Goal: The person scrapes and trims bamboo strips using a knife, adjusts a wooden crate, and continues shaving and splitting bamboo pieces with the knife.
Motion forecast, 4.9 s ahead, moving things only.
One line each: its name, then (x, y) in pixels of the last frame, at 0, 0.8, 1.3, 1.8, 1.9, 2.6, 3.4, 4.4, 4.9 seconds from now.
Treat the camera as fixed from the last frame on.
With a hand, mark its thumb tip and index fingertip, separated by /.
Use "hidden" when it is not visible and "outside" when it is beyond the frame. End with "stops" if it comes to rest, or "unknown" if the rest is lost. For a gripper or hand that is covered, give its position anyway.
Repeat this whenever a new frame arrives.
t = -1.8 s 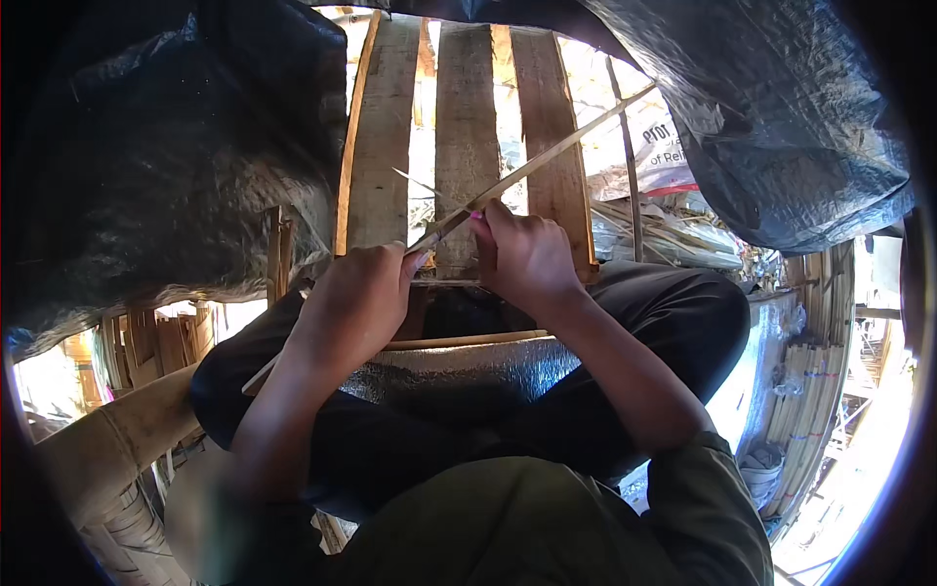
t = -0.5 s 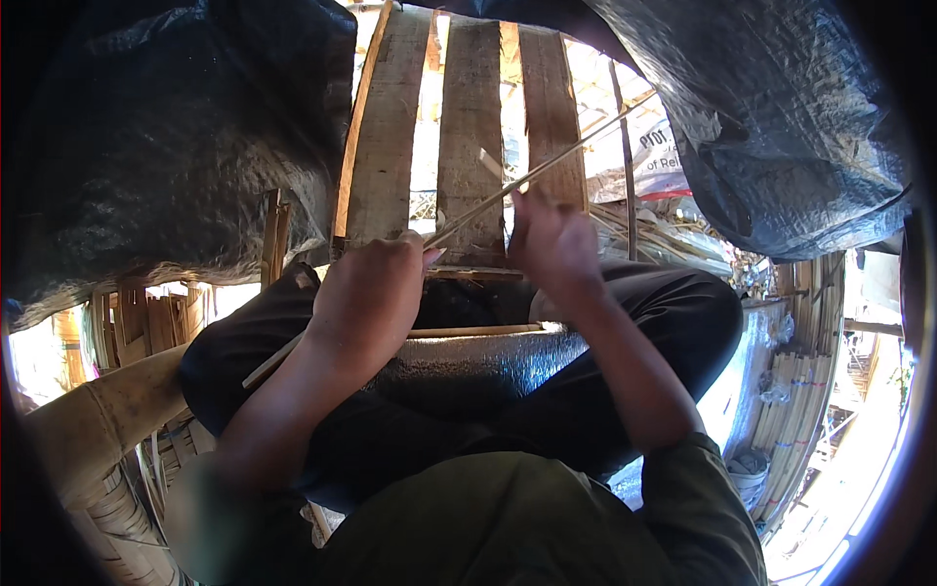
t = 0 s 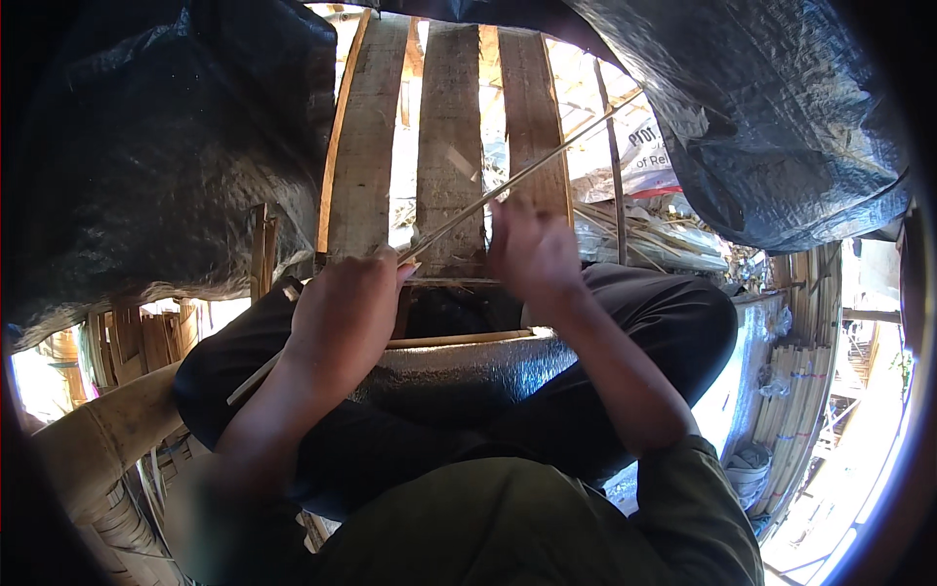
knife with pink handle: (480, 182) (488, 186) (495, 181) (517, 166) (492, 172) (550, 163) (479, 202) (524, 188) (481, 236)
left hand: (405, 270)/(381, 281) (386, 269)/(364, 272) (386, 268)/(366, 265) (386, 275)/(368, 267) (385, 278)/(365, 266) (383, 268)/(362, 262) (385, 275)/(383, 271) (410, 283)/(391, 275) (427, 255)/(402, 263)
right hand: (489, 208)/(507, 219) (505, 197)/(522, 202) (507, 200)/(524, 205) (517, 190)/(530, 202) (508, 198)/(520, 207) (533, 187)/(543, 204) (501, 220)/(515, 219) (532, 211)/(543, 226) (485, 227)/(487, 250)

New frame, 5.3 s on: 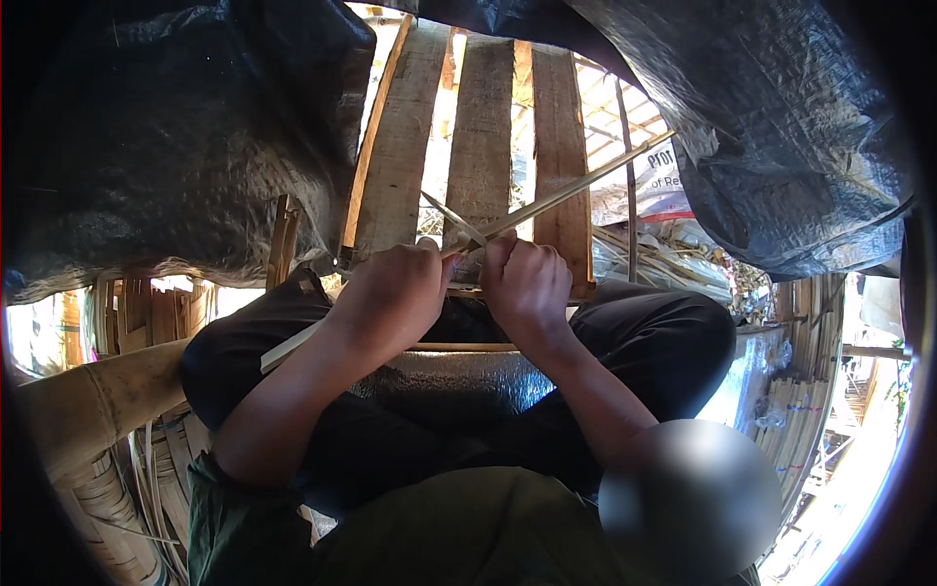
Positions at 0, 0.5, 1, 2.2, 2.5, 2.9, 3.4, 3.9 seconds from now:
knife with pink handle: (470, 230) (498, 228) (496, 228) (491, 225) (488, 225) (485, 229) (495, 234) (507, 230)
left hand: (450, 262)/(422, 275) (464, 268)/(432, 281) (465, 270)/(434, 276) (458, 271)/(431, 271) (458, 271)/(428, 271) (457, 274)/(427, 274) stops
right hand: (512, 235)/(518, 257) (526, 242)/(532, 263) (519, 239)/(525, 263) (504, 246)/(515, 260) (501, 250)/(514, 264) (496, 255)/(509, 269) (523, 244)/(526, 268) (539, 235)/(541, 268)

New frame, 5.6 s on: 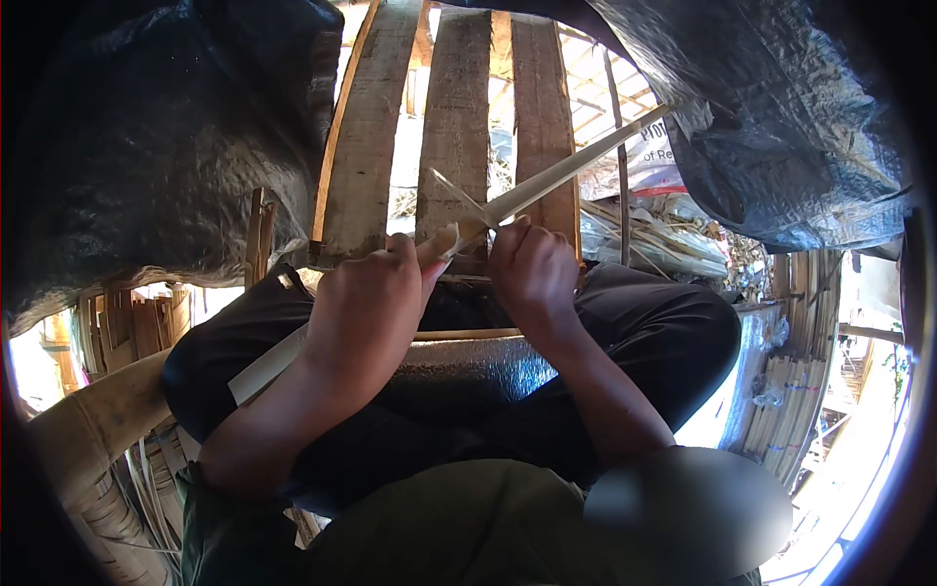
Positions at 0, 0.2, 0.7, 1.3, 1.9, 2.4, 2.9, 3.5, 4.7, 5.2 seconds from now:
long bamboo strip: (451, 239) (448, 240) (446, 240) (441, 240) (434, 227) (432, 223) (426, 218) (384, 203) (338, 199) (349, 195)
knife with pink handle: (480, 212) (505, 207) (466, 223) (510, 197) (476, 203) (497, 192) (552, 175) (500, 171) (445, 151) (456, 142)
left hand: (433, 271)/(397, 271) (433, 271)/(394, 272) (429, 269)/(392, 273) (422, 271)/(386, 271) (398, 258)/(359, 278) (393, 252)/(346, 276) (386, 244)/(331, 276) (327, 228)/(295, 241) (272, 224)/(281, 213) (302, 231)/(279, 237)
right hand: (525, 228)/(524, 242) (533, 215)/(535, 241) (523, 226)/(522, 241) (550, 210)/(546, 226) (531, 211)/(534, 236) (531, 201)/(550, 217) (562, 186)/(578, 206) (509, 197)/(519, 186) (455, 179)/(469, 164) (462, 166)/(472, 141)

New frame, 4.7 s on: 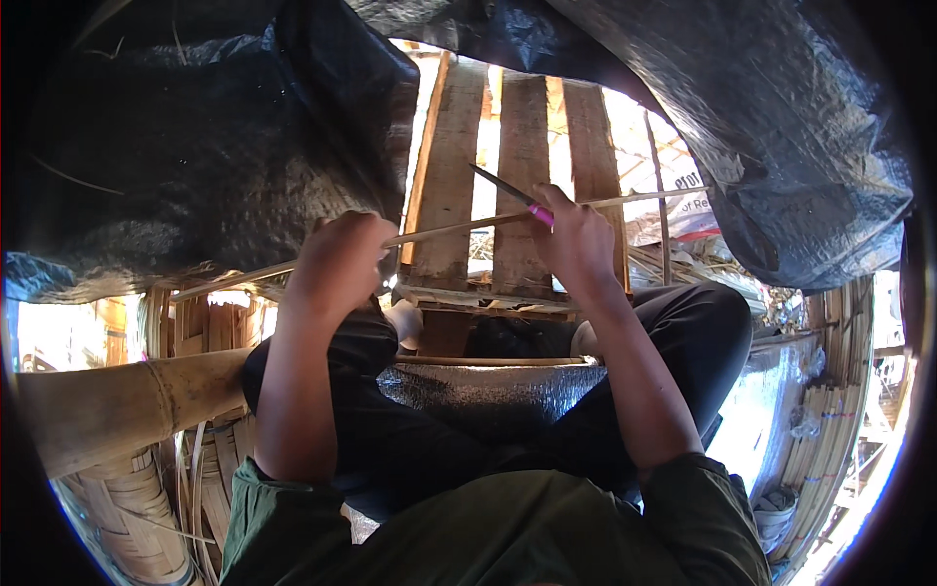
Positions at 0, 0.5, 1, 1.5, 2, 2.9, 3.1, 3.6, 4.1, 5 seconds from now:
long bamboo strip: (432, 233) (443, 230) (438, 220) (426, 200) (435, 227) (451, 223) (443, 221) (455, 226) (478, 253) (472, 201)
knife with pink handle: (521, 198) (530, 191) (529, 188) (528, 185) (558, 159) (511, 190) (506, 189) (510, 194) (534, 205) (550, 200)
left hand: (374, 248)/(381, 239) (404, 257)/(381, 260) (398, 241)/(378, 244) (396, 219)/(380, 214) (430, 241)/(409, 233) (447, 451)/(540, 288) (441, 414)/(542, 318) (450, 243)/(430, 237) (473, 266)/(452, 264) (466, 215)/(449, 198)
right hand: (529, 222)/(540, 210) (535, 212)/(543, 191) (539, 209)/(547, 180) (537, 209)/(550, 184) (566, 200)/(578, 183) (536, 210)/(539, 205) (534, 208)/(537, 204) (534, 208)/(536, 204) (550, 226)/(560, 227) (553, 227)/(571, 212)

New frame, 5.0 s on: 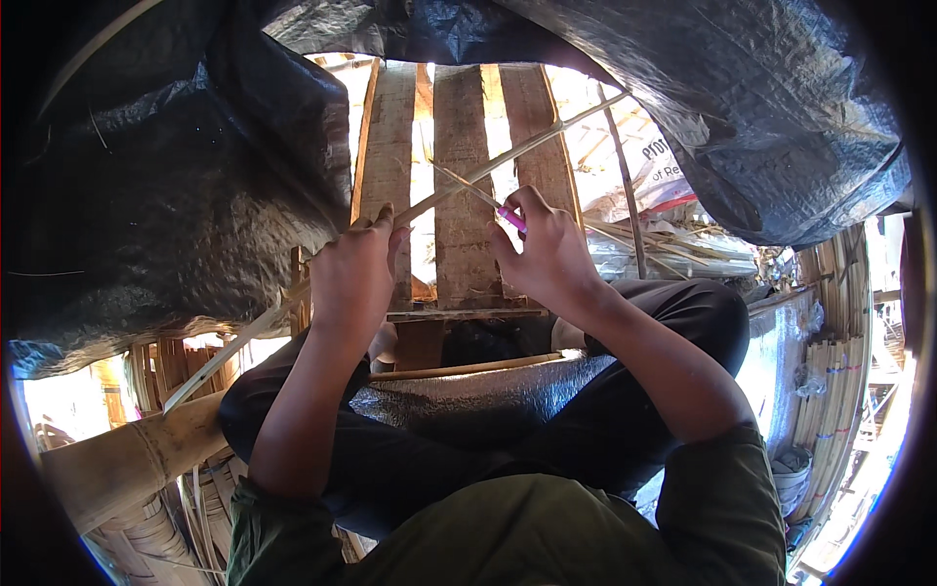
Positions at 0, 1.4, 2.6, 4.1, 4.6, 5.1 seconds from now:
long bamboo strip: (407, 215) (421, 263) (435, 281) (439, 289) stops
knife with pink handle: (489, 201) (514, 174) (490, 200) (443, 288) (446, 273) (446, 271)
left hand: (401, 232)/(384, 216) (411, 282)/(390, 295) (435, 291)/(420, 299) (438, 306)/(412, 316) (437, 308)/(411, 308) (438, 308)/(409, 306)
right hand: (495, 229)/(514, 209) (502, 194)/(527, 227) (477, 215)/(511, 252) (470, 304)/(486, 297) (465, 288)/(482, 287) (467, 287)/(480, 285)

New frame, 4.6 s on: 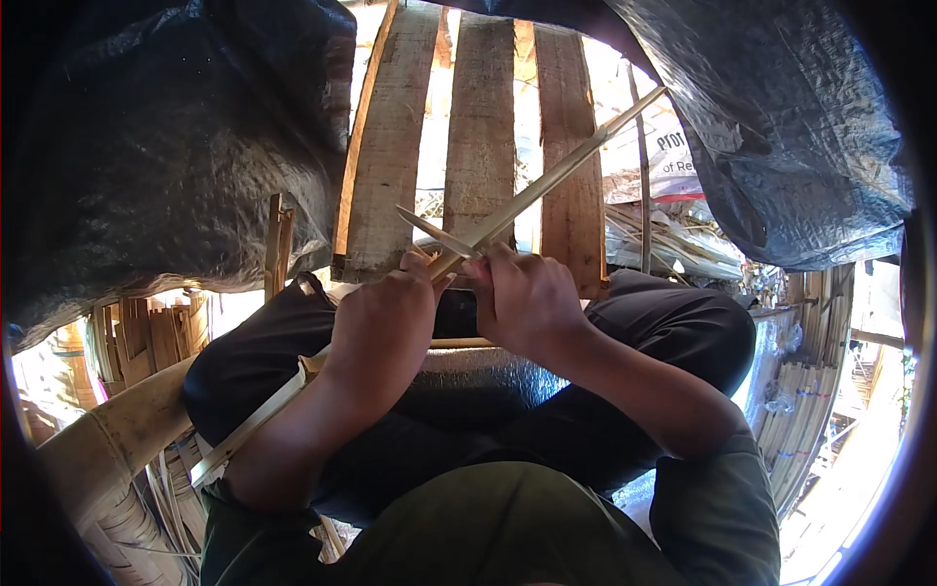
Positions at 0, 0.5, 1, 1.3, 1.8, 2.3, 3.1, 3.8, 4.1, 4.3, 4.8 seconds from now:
long bamboo strip: (445, 264) (442, 265) (444, 264) (443, 263) (444, 264) (444, 269) (418, 224) (402, 219) (401, 224) (395, 225) (441, 238)
knife with pink handle: (454, 243) (453, 242) (478, 227) (485, 228) (504, 199) (466, 241) (596, 188) (600, 167) (595, 165) (600, 157) (623, 129)
slatted wooden crate: (480, 158) (480, 158) (480, 158) (480, 158) (480, 158) (480, 158) (471, 202) (477, 201) stops
left hand: (439, 283)/(408, 279) (439, 282)/(406, 277) (441, 280)/(411, 277) (439, 279)/(409, 273) (440, 280)/(411, 274) (444, 285)/(413, 287) (423, 240)/(393, 252) (404, 234)/(378, 246) (405, 236)/(377, 250) (399, 237)/(370, 253) (434, 249)/(406, 266)
right hand: (475, 264)/(492, 264) (476, 263)/(489, 261) (489, 246)/(511, 256) (495, 246)/(518, 262) (505, 229)/(530, 251) (497, 238)/(524, 259) (569, 181)/(590, 203) (571, 161)/(590, 185) (571, 157)/(591, 181) (577, 149)/(591, 175) (563, 120)/(592, 146)

